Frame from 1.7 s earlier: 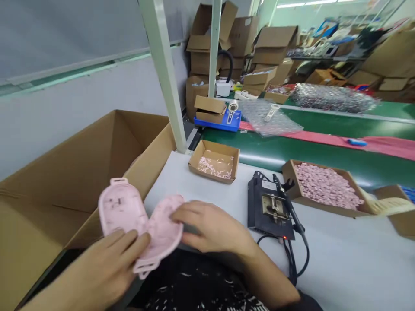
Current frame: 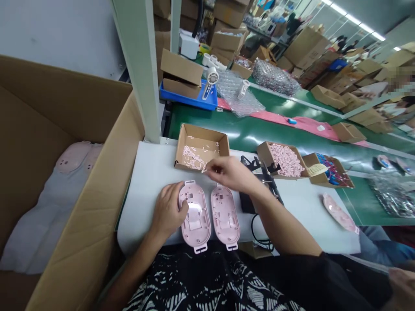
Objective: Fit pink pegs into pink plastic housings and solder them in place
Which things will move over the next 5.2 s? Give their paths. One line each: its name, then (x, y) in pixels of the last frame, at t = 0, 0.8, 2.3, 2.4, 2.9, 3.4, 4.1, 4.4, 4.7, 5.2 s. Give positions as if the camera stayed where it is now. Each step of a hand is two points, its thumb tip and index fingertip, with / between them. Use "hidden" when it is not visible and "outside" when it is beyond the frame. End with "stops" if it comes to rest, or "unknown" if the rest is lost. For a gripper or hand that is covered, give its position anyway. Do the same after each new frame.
small pink peg: (204, 170) (193, 190) (234, 197) (242, 195) (262, 199) hidden hidden hidden hidden hidden
left hand: (182, 200)/(184, 183) (185, 199)/(187, 185) (228, 197)/(230, 196) (237, 196)/(239, 195) (258, 200)/(256, 198) (225, 156)/(223, 151) (218, 153)/(217, 153) (222, 146)/(215, 143) (222, 147)/(215, 143) (214, 149)/(213, 145)
right hand: (207, 172)/(205, 174) (196, 191)/(198, 195) (235, 205)/(234, 194) (245, 201)/(243, 195) (268, 201)/(260, 197) (252, 173)/(249, 157) (264, 203)/(265, 197) (259, 199)/(259, 195) (259, 200)/(258, 197) (252, 203)/(251, 200)

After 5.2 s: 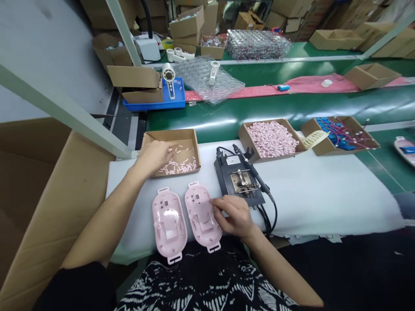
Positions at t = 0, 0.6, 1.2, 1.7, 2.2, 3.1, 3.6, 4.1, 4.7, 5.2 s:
small pink peg: hidden hidden (188, 207) (186, 198) hidden hidden hidden (162, 207) (153, 209) (159, 209)
left hand: (175, 154)/(178, 148) (191, 168)/(185, 171) (190, 209)/(190, 215) (188, 207)/(189, 200) (181, 200)/(184, 198) (189, 207)/(193, 205) (185, 210)/(188, 190) (162, 226)/(163, 194) (141, 219)/(148, 203) (151, 216)/(158, 210)
right hand: (216, 205)/(211, 203) (210, 205)/(206, 200) (195, 211)/(188, 206) (190, 201)/(188, 198) (192, 196)/(190, 197) (200, 201)/(195, 199) (195, 201)/(186, 194) (166, 212)/(162, 210) (159, 210)/(155, 209) (167, 208)/(161, 211)

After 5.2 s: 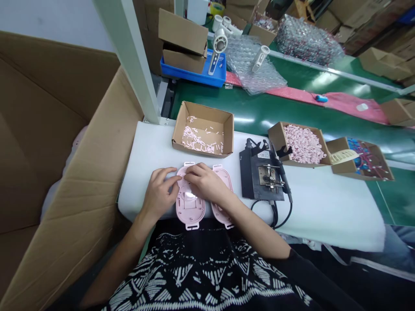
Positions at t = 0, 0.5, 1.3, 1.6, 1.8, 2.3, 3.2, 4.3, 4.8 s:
black corded soldering iron: (280, 168) (280, 168) (281, 170) (282, 168) (305, 164) (242, 189) (229, 194) stops
left hand: (176, 182)/(183, 178) (182, 186)/(189, 180) (186, 179)/(183, 168) (189, 180)/(188, 171) stops
right hand: (192, 179)/(184, 180) (195, 179)/(185, 177) (283, 176)/(289, 173) (289, 173)/(294, 175) (300, 183)/(297, 178) (252, 194)/(240, 185) (224, 191)/(224, 193) (222, 194)/(221, 194) (222, 194)/(221, 194)

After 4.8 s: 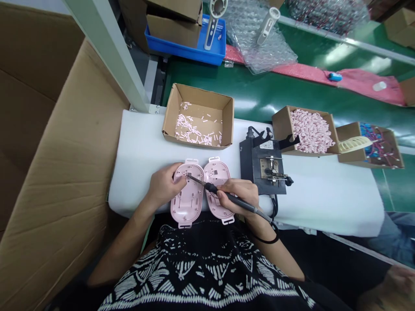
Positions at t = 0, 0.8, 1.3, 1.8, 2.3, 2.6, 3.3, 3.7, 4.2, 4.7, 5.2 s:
pink oval plastic housing: (187, 194) (187, 194) (187, 194) (187, 194) (186, 194) (180, 183) (179, 177) stops
black corded soldering iron: (224, 194) (224, 194) (224, 194) (225, 194) (229, 194) (257, 189) (254, 192) stops
left hand: (184, 176)/(186, 166) (184, 176)/(185, 166) (184, 176)/(186, 166) (184, 176)/(185, 166) (184, 176)/(186, 167) (175, 167)/(174, 154) (211, 184)/(215, 174) stops
right hand: (219, 192)/(217, 193) (218, 192)/(217, 193) (219, 193)/(217, 193) (219, 192)/(217, 193) (227, 192)/(226, 193) (253, 187)/(252, 187) (247, 187)/(248, 191) stops

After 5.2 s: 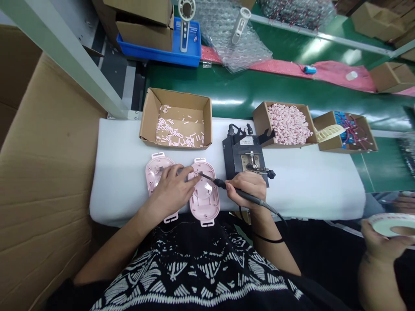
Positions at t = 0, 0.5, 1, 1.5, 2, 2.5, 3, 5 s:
pink oval plastic housing: (161, 183) (161, 183) (161, 183) (161, 183) (162, 187) (197, 193) (214, 179) (315, 164)
pink oval plastic housing: (204, 192) (204, 192) (204, 192) (203, 193) (203, 193) (212, 198) (218, 184) (302, 160)
black corded soldering iron: (233, 189) (234, 190) (233, 190) (266, 177) (268, 152) stops
left hand: (194, 186)/(200, 178) (194, 186)/(200, 178) (194, 187)/(200, 178) (186, 185)/(193, 176) (169, 220)/(181, 193) (186, 213)/(211, 204) (203, 205)/(222, 196) unknown
right hand: (228, 185)/(227, 189) (228, 185)/(229, 189) (228, 185)/(228, 189) (254, 174)/(259, 168) (276, 162)/(268, 153) (250, 199)/(244, 195) (225, 199)/(221, 188) (286, 177)/(298, 173)

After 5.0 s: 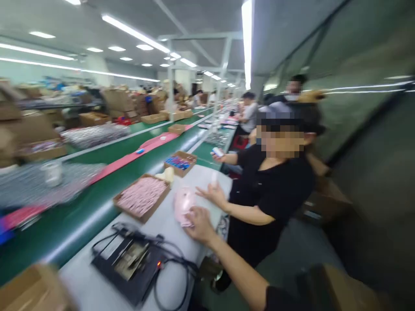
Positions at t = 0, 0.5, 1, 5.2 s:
right hand: (188, 227)/(188, 217) (185, 246)/(184, 241) unknown

